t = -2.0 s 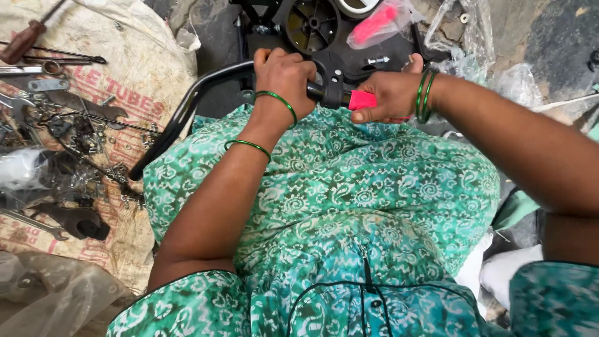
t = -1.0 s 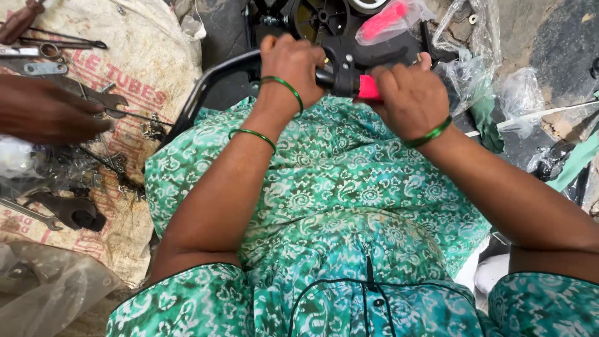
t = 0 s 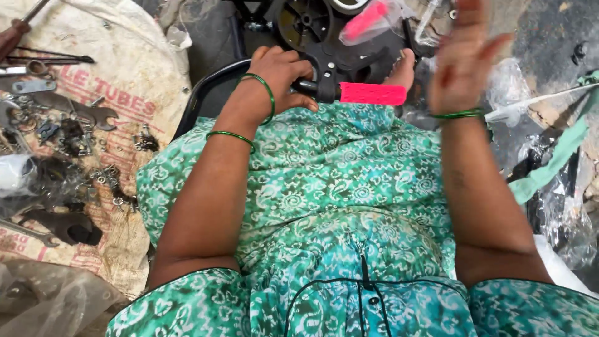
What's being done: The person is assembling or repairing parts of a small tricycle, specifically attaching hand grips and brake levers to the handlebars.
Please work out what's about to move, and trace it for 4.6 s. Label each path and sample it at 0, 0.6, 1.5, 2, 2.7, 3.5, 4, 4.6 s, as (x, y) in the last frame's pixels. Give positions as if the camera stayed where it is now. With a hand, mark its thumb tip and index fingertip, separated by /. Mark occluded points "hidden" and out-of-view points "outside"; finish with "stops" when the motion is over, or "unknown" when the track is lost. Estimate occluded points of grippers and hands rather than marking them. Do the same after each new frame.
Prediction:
black metal handlebar: (202, 86) (207, 92) (227, 64) (245, 69) (245, 81) (229, 85) (240, 96) (254, 75)
pink rubber hand grip: (373, 94) (375, 91) (379, 66) (367, 89) (359, 99) (347, 100) (349, 117) (366, 102)
large flat metal wrench: (77, 110) (77, 110) (77, 110) (77, 110) (68, 121) (50, 143) (287, 89) (425, 94)
left hand: (314, 115)/(308, 81) (329, 111)/(324, 74) (338, 85)/(334, 46) unknown
right hand: (503, 49)/(465, 8) (370, 87)/(379, 77) (365, 81)/(378, 69) (355, 97)/(363, 83) (348, 106)/(350, 87) (339, 112)/(341, 83) (341, 122)/(308, 99) (418, 155)/(418, 134)

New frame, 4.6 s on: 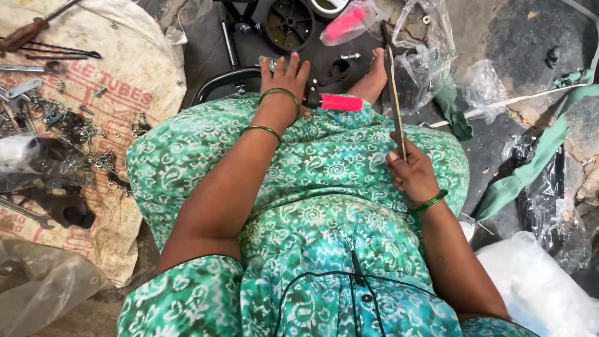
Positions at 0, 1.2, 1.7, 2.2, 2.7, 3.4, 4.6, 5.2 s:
black metal handlebar: (229, 77) (195, 83) (192, 71) (188, 82) (184, 74) (203, 89) (232, 57) (340, 33)
pink rubber hand grip: (341, 103) (328, 50) (322, 46) (324, 47) (322, 41) (334, 71) (369, 47) hidden
large flat metal wrench: (394, 94) (415, 85) (386, 68) (438, 68) (375, 67) (417, 69) (481, 172) (501, 173)
left hand: (299, 106)/(305, 60) (256, 63)/(245, 17) (255, 58)/(242, 11) (254, 62)/(243, 11) (256, 58)/(237, 9) (274, 76)/(270, 58) (331, 72)/(312, 50) unknown
right hand: (392, 155)/(392, 134) (412, 101)/(415, 100) (374, 110)/(372, 107) (409, 97)/(398, 101) (371, 102)/(373, 99) (402, 101)/(408, 90) (477, 170)/(489, 167) (359, 106)/(396, 61)

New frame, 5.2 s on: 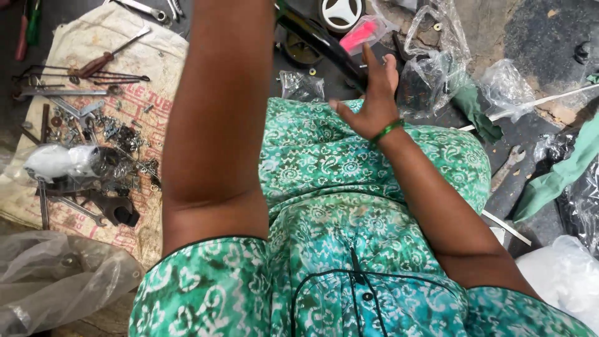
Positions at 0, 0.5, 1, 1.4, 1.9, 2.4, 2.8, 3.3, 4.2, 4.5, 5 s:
black metal handlebar: (304, 30) (227, 65) (215, 86) (209, 82) (206, 87) (197, 75) (197, 75) (180, 65) (408, 40) (389, 48) (371, 53)
pink rubber hand grip: hidden hidden hidden outside outside hidden hidden hidden (457, 78) (454, 75) (460, 62)
black brake lever: (401, 49) (401, 49) (401, 49) (401, 49) (411, 60) (325, 92) (228, 118) (206, 138) (305, 118) (305, 118) (309, 122)
clear plastic bag of black pedals: (424, 84) (424, 84) (418, 77) (458, 54) (423, 72) stops
right hand: (337, 100)/(367, 50) (333, 118)/(347, 106) (406, 87)/(421, 60) (437, 57)/(444, 30) (403, 72)/(422, 39) (330, 108)/(324, 48) (272, 85)/(272, 84) (250, 120)/(258, 106) (414, 44)/(403, 43) (391, 61)/(394, 52) (380, 64)/(383, 57)

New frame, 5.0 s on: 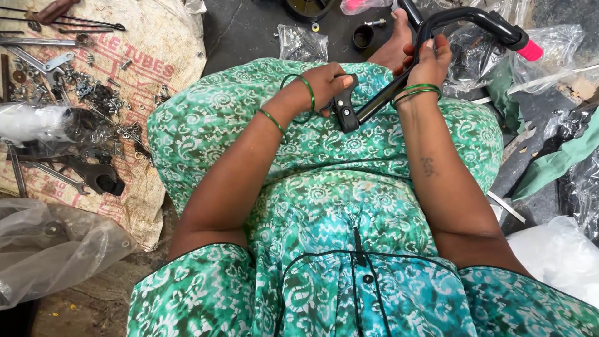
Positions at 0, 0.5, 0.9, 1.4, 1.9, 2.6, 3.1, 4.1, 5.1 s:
black metal handlebar: (427, 28) (448, 22) (453, 24) (477, 41) (527, 36) (278, 4) (276, 13) (286, 36) (289, 28)
pink rubber hand grip: (530, 51) (551, 49) (558, 45) (581, 45) hidden hidden hidden hidden hidden
black brake lever: (343, 101) (355, 96) (363, 94) (403, 153) (479, 190) (400, 115) (390, 87) (379, 150) (412, 135)
left hand: (351, 80)/(346, 83) (349, 71)/(348, 82) (354, 70)/(352, 77) (404, 63)/(443, 34) (525, 107)/(529, 105) (356, 15)/(368, 5) (353, 42)/(367, 31) (419, 75)/(411, 45) (440, 71)/(428, 43)
right hand: (433, 42)/(437, 34) (404, 83)/(432, 66) (383, 91)/(388, 78) (422, 139)/(423, 123) (484, 180)/(481, 148) (427, 68)/(423, 42) (401, 113)/(410, 79) (468, 82)/(463, 58) (485, 103)/(504, 70)

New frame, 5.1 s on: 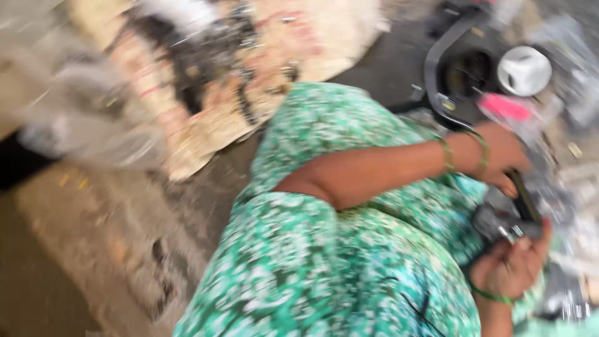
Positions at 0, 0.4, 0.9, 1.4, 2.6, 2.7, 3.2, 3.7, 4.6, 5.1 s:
black metal handlebar: (434, 94) (433, 87) (438, 86) (429, 80) (436, 82) (441, 82) (474, 87) (425, 60) (398, 54) (399, 50)
pink rubber hand grip: hidden hidden hidden hidden hidden hidden (570, 17) hidden hidden outside
large flat metal wrench: (533, 302) (533, 302) (533, 302) (533, 302) (533, 302) (533, 302) (533, 302) (463, 290) (472, 184) (521, 197)
black brake lever: (498, 225) (483, 217) (477, 224) (473, 224) (467, 226) (467, 231) (474, 225) (450, 181) (434, 164) (421, 152)
left hand: (508, 197)/(509, 175) (484, 185)/(490, 161) (480, 194)/(489, 167) (473, 192)/(485, 160) (478, 198)/(466, 160) (484, 203)/(471, 165) (465, 179)/(478, 154) (465, 105)/(447, 95) (441, 84)/(425, 77) (434, 79)/(417, 73)
right hand: (521, 241)/(542, 228) (488, 223)/(540, 204) (490, 224)/(534, 211) (480, 219)/(530, 202) (489, 227)/(486, 215) (495, 230)/(491, 219) (502, 235)/(503, 215) (436, 291)/(440, 295) (469, 182)/(475, 175) (485, 176)/(490, 167)

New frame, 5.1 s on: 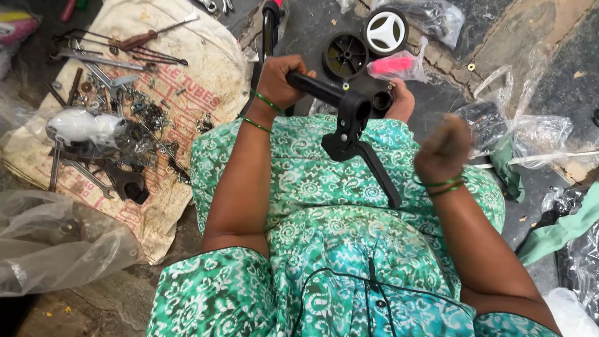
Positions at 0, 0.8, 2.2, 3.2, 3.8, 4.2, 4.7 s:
black metal handlebar: (270, 70) (269, 68) (267, 72) (280, 115) (303, 124) (302, 122) (290, 126)
pink rubber hand grip: (277, 3) hidden hidden (205, 96) (195, 109) (196, 116) (190, 123)
large flat metal wrench: (447, 136) (345, 94) (388, 104) (489, 109) (500, 118) (426, 118) (426, 109)
black brake lever: (346, 140) (342, 134) (335, 125) (361, 69) (387, 104) (357, 96) (345, 102)
left hand: (316, 75)/(298, 78) (315, 65)/(299, 69) (315, 65)/(297, 55) (316, 103)/(320, 94) (330, 117)/(339, 108) (326, 113)/(332, 91) (322, 116)/(325, 89)
right hand: (415, 129)/(413, 119) (414, 114)/(423, 97) (378, 138)/(373, 120) (452, 163)/(429, 154) (488, 139)/(455, 138) (410, 159)/(396, 177) (419, 129)/(401, 143)

